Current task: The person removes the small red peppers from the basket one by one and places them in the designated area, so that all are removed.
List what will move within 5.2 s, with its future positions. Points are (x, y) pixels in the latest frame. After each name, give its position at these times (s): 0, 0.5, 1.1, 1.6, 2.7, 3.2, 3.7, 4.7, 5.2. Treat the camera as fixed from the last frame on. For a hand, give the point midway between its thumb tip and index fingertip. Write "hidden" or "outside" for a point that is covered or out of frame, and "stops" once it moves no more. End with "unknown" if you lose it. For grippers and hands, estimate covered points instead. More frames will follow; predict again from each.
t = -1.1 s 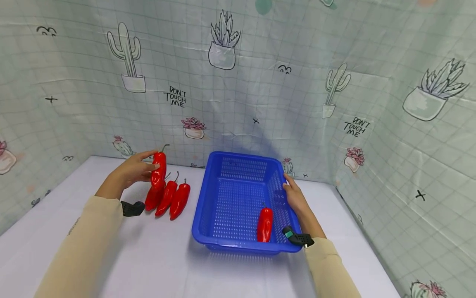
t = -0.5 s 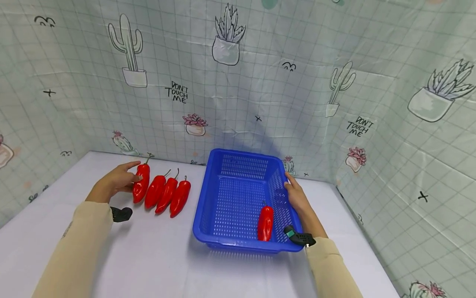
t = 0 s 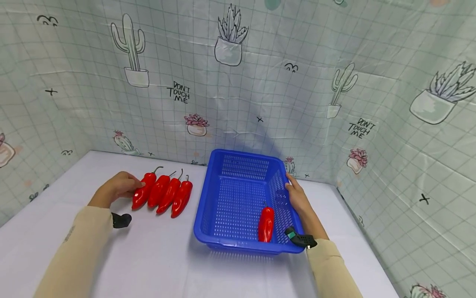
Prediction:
small red pepper: (266, 225) (266, 225) (266, 225) (266, 225) (267, 227) hidden hidden (247, 188) (241, 179)
left hand: (145, 184) (143, 180) (170, 161) (248, 171) (273, 218) unknown

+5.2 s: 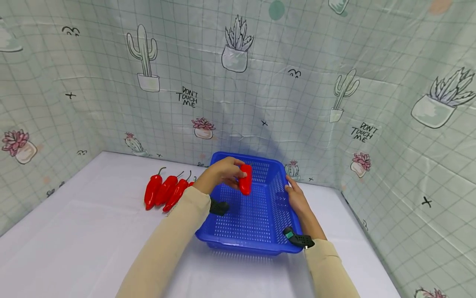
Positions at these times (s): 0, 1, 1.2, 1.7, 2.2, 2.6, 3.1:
small red pepper: (245, 180) (200, 165) (190, 166) (165, 174) (148, 175) (135, 181) hidden
left hand: (246, 169) (203, 156) (193, 156) (170, 163) (152, 164) (137, 171) unknown

